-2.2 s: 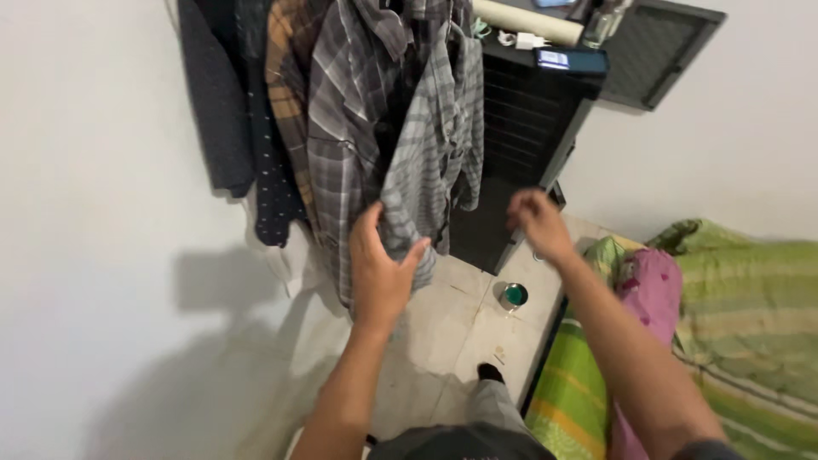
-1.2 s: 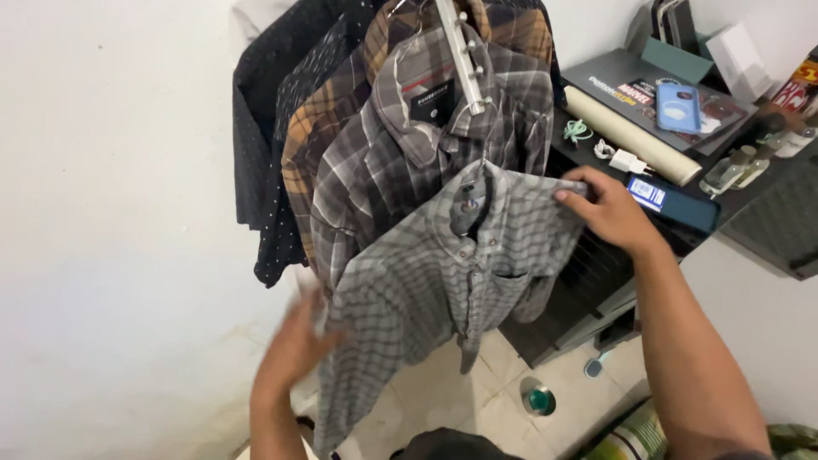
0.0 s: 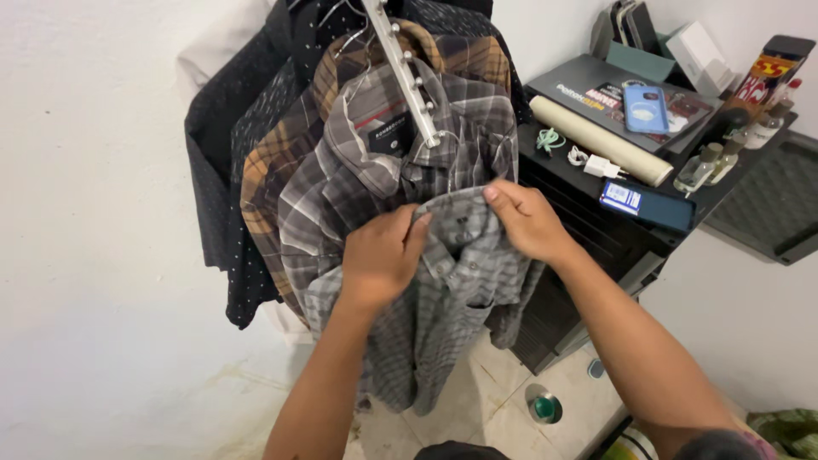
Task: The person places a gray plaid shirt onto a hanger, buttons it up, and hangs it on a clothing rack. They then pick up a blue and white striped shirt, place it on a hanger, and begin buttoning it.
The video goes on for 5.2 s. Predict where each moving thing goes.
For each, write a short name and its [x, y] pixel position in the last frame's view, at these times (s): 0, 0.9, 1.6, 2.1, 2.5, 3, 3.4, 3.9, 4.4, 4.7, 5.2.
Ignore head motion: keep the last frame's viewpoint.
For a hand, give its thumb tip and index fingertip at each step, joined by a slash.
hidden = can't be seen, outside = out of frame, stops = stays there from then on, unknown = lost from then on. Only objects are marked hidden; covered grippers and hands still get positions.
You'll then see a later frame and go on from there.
gray plaid shirt on hanger: [432, 300] [446, 294] [439, 293] [461, 291] [470, 245] [435, 220] [430, 224] [425, 221] [414, 210] [420, 217] [435, 174]
left hand: [427, 215]/[419, 212] [419, 224]/[414, 216] [351, 294]/[346, 286] [382, 273]/[374, 259] [398, 189]/[382, 194] [335, 152]/[315, 165] [332, 158]/[312, 173] [322, 261]/[300, 231] [324, 344]/[314, 331] [337, 360]/[300, 347] [454, 295]/[446, 269]
right hand: [483, 192]/[483, 205] [496, 189]/[499, 195] [555, 208]/[555, 210] [598, 178]/[595, 182] [598, 102]/[598, 104] [537, 41]/[531, 44] [514, 52]/[514, 55] [528, 116]/[532, 108] [530, 184]/[536, 179] [538, 206]/[550, 183] [547, 256]/[554, 233]

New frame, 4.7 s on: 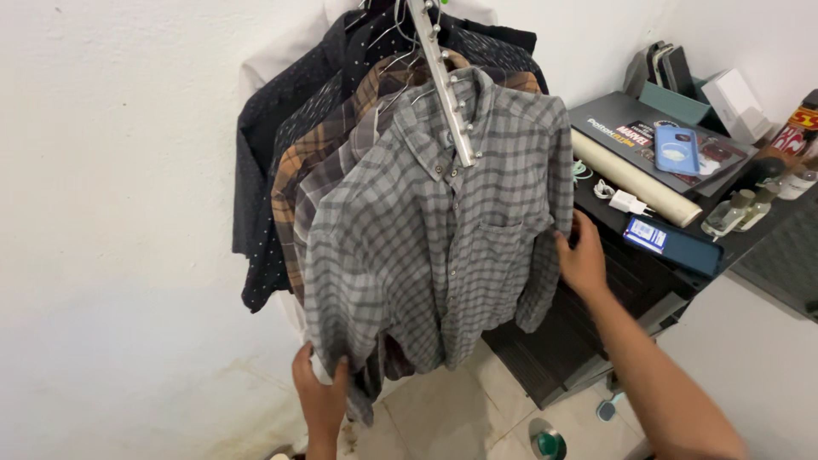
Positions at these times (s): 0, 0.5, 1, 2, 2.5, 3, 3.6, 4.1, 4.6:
gray plaid shirt on hanger: [435, 230] [450, 190] [450, 190] hidden hidden hidden hidden hidden hidden
left hand: [343, 359]/[311, 341] [460, 310]/[455, 283] [567, 343]/[578, 315] outside outside outside outside outside outside
right hand: [556, 234]/[570, 212] [560, 284]/[569, 262] [668, 391]/[679, 377] outside outside outside outside outside outside

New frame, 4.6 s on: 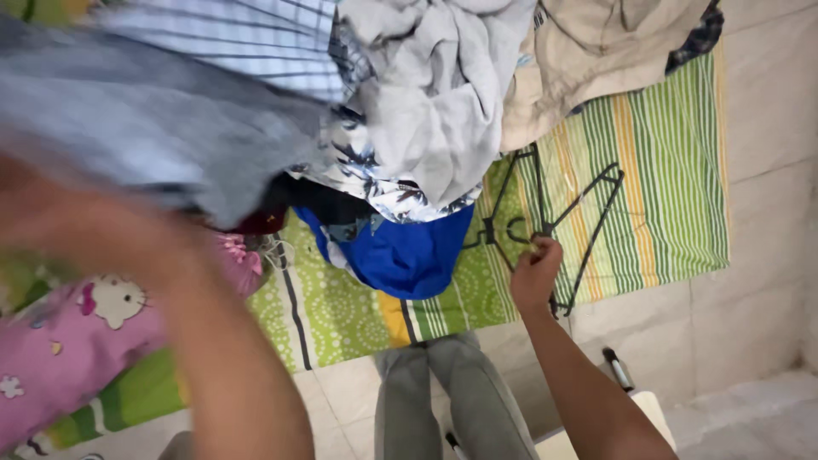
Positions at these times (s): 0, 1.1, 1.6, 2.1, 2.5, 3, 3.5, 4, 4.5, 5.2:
white wire hanger: [594, 275] [520, 284] [481, 297] [415, 340] hidden outside outside outside outside outside
left hand: [168, 132]/[118, 121] [71, 188]/[92, 164] [94, 263]/[40, 208] [291, 268]/[265, 229] [296, 240]/[214, 167] [264, 209]/[270, 209] [238, 209]/[248, 198] [283, 221]/[252, 173] [133, 284]/[51, 238] outside
right hand: [526, 254]/[536, 243] [557, 258]/[547, 237] [569, 286]/[564, 259] [723, 436]/[724, 393] unknown

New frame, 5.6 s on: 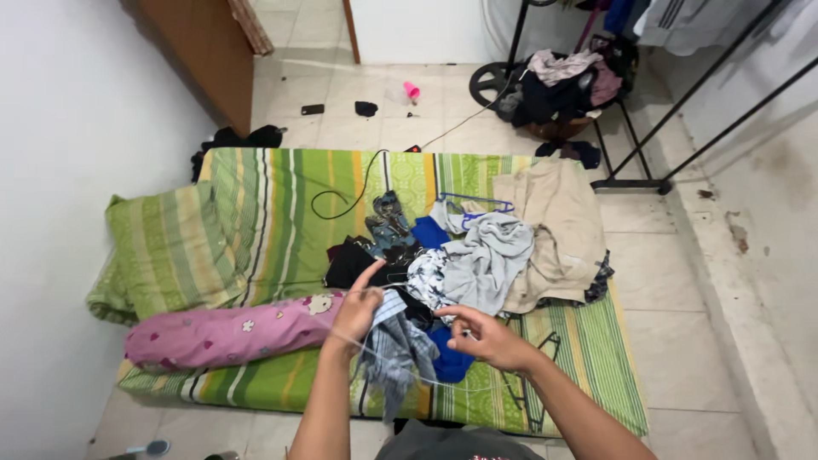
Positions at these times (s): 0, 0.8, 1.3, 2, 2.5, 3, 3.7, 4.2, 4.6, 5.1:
blue and white checked shirt: [396, 348] [410, 374] [329, 361] [186, 397] outside outside outside outside outside outside
white wire hanger: [396, 339] [414, 339] [374, 303] [205, 327] [124, 386] [149, 340] [177, 348] [191, 403] [206, 436] [192, 433]
left hand: [381, 292]/[383, 268] [385, 325]/[396, 326] [279, 324]/[281, 313] [166, 378]/[156, 361] outside outside outside outside outside/[99, 448] outside
right hand: [449, 347]/[436, 317] [426, 302]/[404, 310] [408, 275]/[403, 278] [233, 369]/[212, 357] [171, 398]/[159, 388] [189, 353]/[176, 350] [199, 337]/[183, 329] [228, 356]/[222, 359] [159, 432]/[155, 428] [149, 435]/[153, 427]

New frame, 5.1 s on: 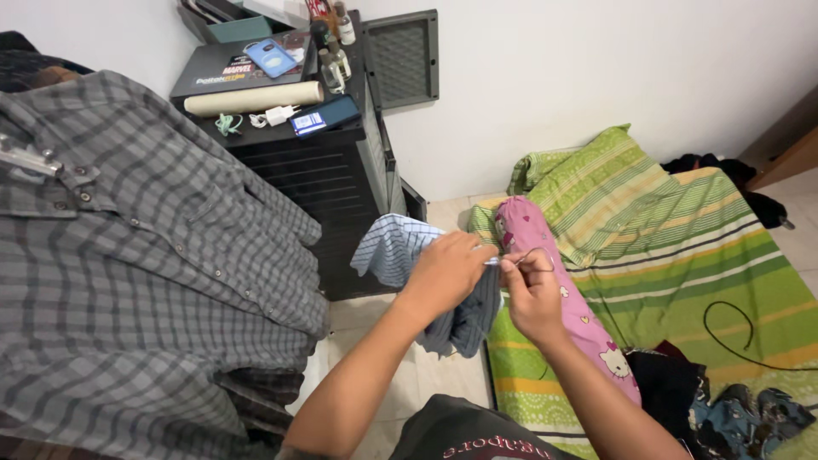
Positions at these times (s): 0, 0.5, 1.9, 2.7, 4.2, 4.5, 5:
blue and white checked shirt: [428, 281] [427, 292] [480, 290] [464, 316] [440, 280] [407, 274] [372, 272]
white wire hanger: [518, 294] [484, 273] [461, 270] [455, 248] [422, 214] [419, 199] [377, 210]
left hand: [485, 262]/[493, 249] [433, 242]/[458, 230] [429, 273]/[446, 254] [443, 278]/[447, 257] [395, 237]/[392, 215] [386, 224]/[381, 205] [351, 234]/[343, 212]
right hand: [506, 265]/[512, 264] [511, 297]/[504, 288] [542, 256]/[547, 248] [485, 289]/[485, 290] [456, 221]/[452, 208] [449, 210]/[439, 195] [415, 218]/[405, 186]

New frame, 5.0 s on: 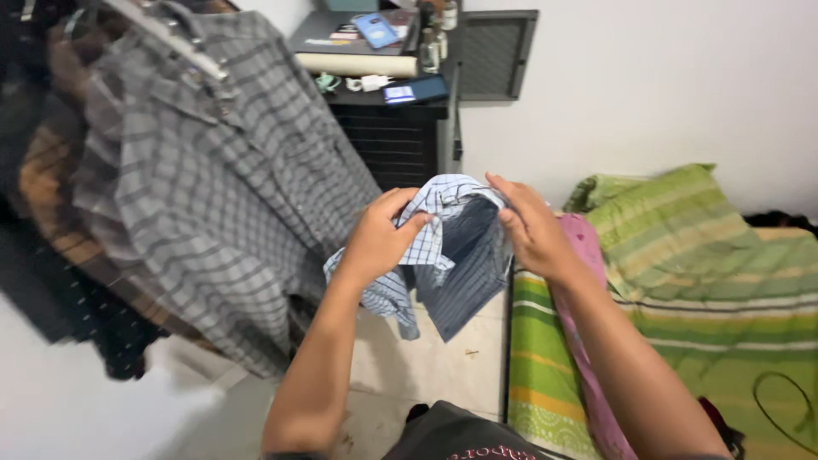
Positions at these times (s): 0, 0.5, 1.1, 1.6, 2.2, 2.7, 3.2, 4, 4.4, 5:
blue and white checked shirt: [441, 256] [387, 266] [309, 248] [281, 212] [288, 213] stops
white wire hanger: [458, 198] [365, 168] [286, 123] [257, 123] [225, 119] stops
left hand: [431, 215]/[427, 193] [355, 225]/[336, 203] [261, 178]/[240, 162] [251, 182]/[233, 159] [308, 214]/[291, 208] [311, 209]/[292, 204] [303, 207]/[288, 204] [289, 210]/[282, 214] [310, 216]/[304, 218] [318, 219]/[300, 205]
right hand: [493, 214]/[490, 181] [396, 186]/[400, 177] [305, 131]/[313, 128] [312, 142]/[305, 108] [316, 208]/[319, 188] [334, 206]/[328, 198] [335, 205]/[337, 216] [335, 216]/[335, 220] [330, 218]/[336, 221] [332, 216]/[320, 196]

